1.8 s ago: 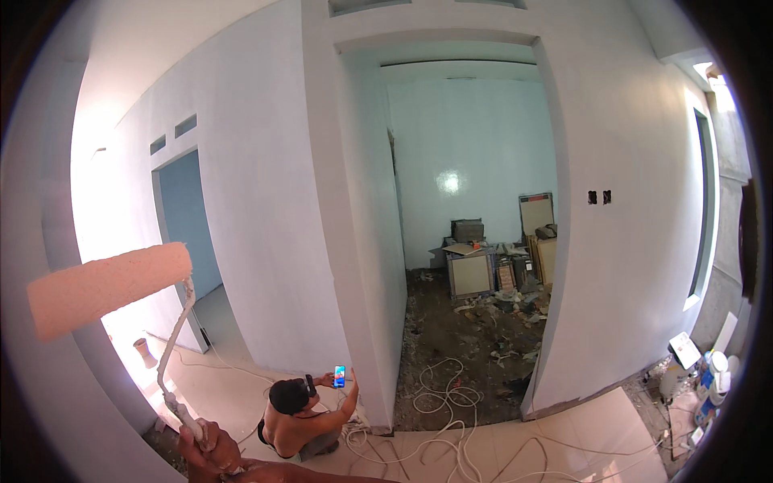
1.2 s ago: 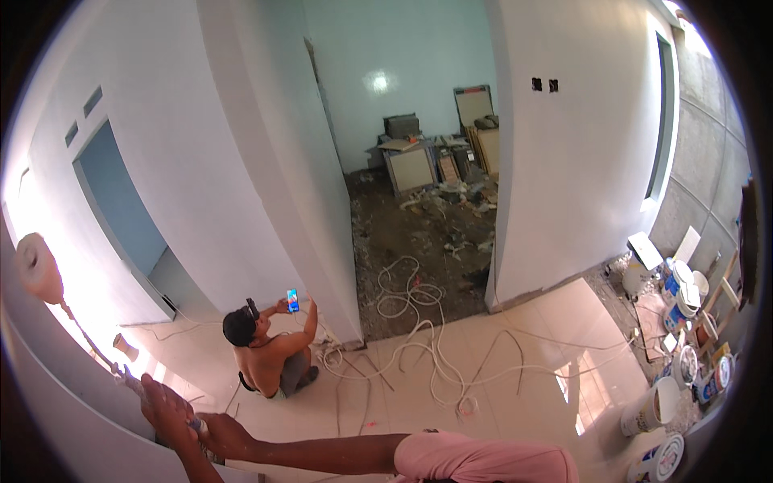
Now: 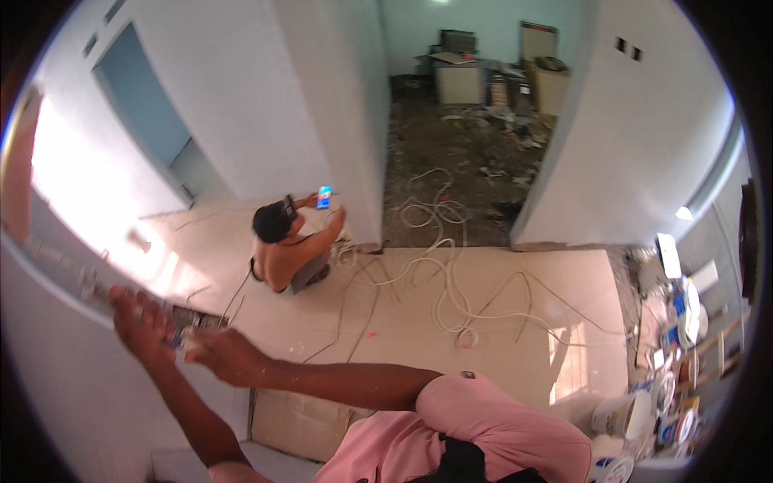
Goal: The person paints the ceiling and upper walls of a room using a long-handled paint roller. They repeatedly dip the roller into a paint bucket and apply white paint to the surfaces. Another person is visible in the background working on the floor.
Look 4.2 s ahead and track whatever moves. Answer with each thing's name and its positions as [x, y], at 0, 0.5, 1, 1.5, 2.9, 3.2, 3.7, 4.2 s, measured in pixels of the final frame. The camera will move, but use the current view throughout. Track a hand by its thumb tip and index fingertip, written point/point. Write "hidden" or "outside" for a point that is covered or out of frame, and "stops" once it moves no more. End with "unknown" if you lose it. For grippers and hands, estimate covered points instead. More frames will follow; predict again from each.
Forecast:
paint roller: [19, 175] [16, 208] [20, 234] [71, 284] [48, 120] [70, 116] [63, 122] [72, 122]
red extension pole with white grip: [211, 353] [297, 392] [291, 388] [200, 353] [310, 386] [326, 392] [325, 394] [315, 388]
left hand: [108, 287]/[132, 298] [109, 293]/[134, 305] [107, 301]/[131, 311] [113, 295]/[136, 299] [115, 264]/[136, 272] [141, 268]/[158, 277] [135, 282]/[156, 282] [137, 290]/[160, 289]
right hand: [190, 355]/[187, 333] [191, 373]/[199, 348] [197, 371]/[198, 355] [195, 369]/[200, 341] [184, 345]/[191, 317] [195, 338]/[201, 303] [197, 342]/[202, 312] [203, 340]/[193, 325]

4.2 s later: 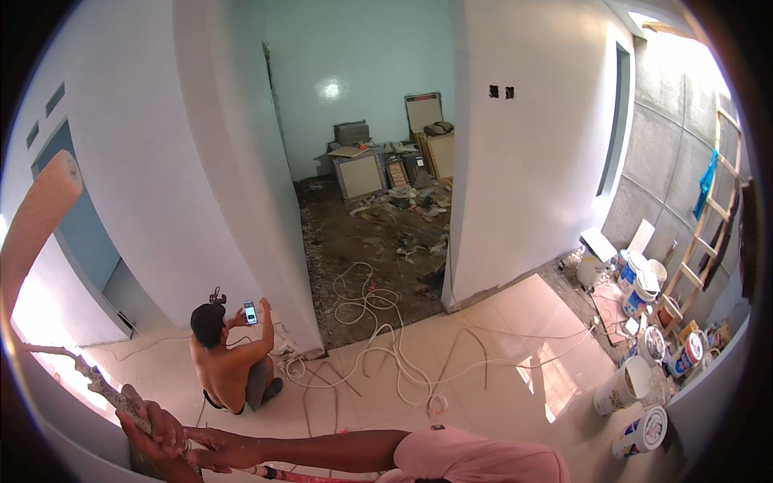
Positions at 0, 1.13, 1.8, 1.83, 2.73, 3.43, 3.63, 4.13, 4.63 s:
paint roller: [36, 227] [53, 204] [64, 215] [71, 209] [128, 207] [183, 175] [190, 179] [313, 233] [567, 242]
red extension pole with white grip: [308, 478] [195, 446] [292, 473] [294, 475] outside [311, 444] [314, 455] [341, 387] [360, 450]
left hand: [116, 407]/[136, 407] [110, 351]/[126, 369] [168, 371]/[166, 357] [169, 370]/[168, 355] [249, 366]/[220, 348] [319, 380]/[303, 376] [328, 377]/[313, 376] [354, 378]/[349, 366] [402, 376]/[414, 387]
right hand: [188, 453]/[173, 442] [171, 438]/[164, 414] [218, 426]/[219, 429] [219, 423]/[219, 426] [188, 340]/[191, 309] [258, 300]/[250, 313] [270, 301]/[265, 311] [313, 289]/[305, 300] [586, 234]/[552, 214]

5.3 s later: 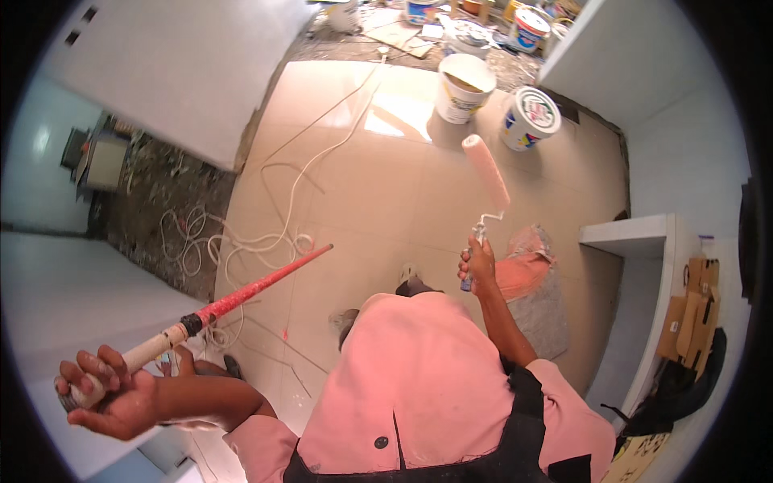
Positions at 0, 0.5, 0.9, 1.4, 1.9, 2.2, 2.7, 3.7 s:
paint roller: [488, 175] [558, 125] [515, 117] [486, 71] [471, 68] [460, 81] [451, 104] [454, 92]
red extension pole with white grip: [223, 307] [321, 113] [341, 25] [364, 16] [362, 31] [343, 70] [337, 99] [343, 83]
left hand: [70, 420]/[69, 377] [151, 111]/[184, 95] [224, 0]/[246, 2] outside outside outside outside outside
right hand: [473, 237]/[473, 241] [526, 195]/[528, 195] [511, 172]/[510, 180] [507, 97]/[510, 98] [489, 82]/[494, 86] [476, 91]/[476, 94] [462, 109]/[464, 113] [470, 98]/[473, 105]

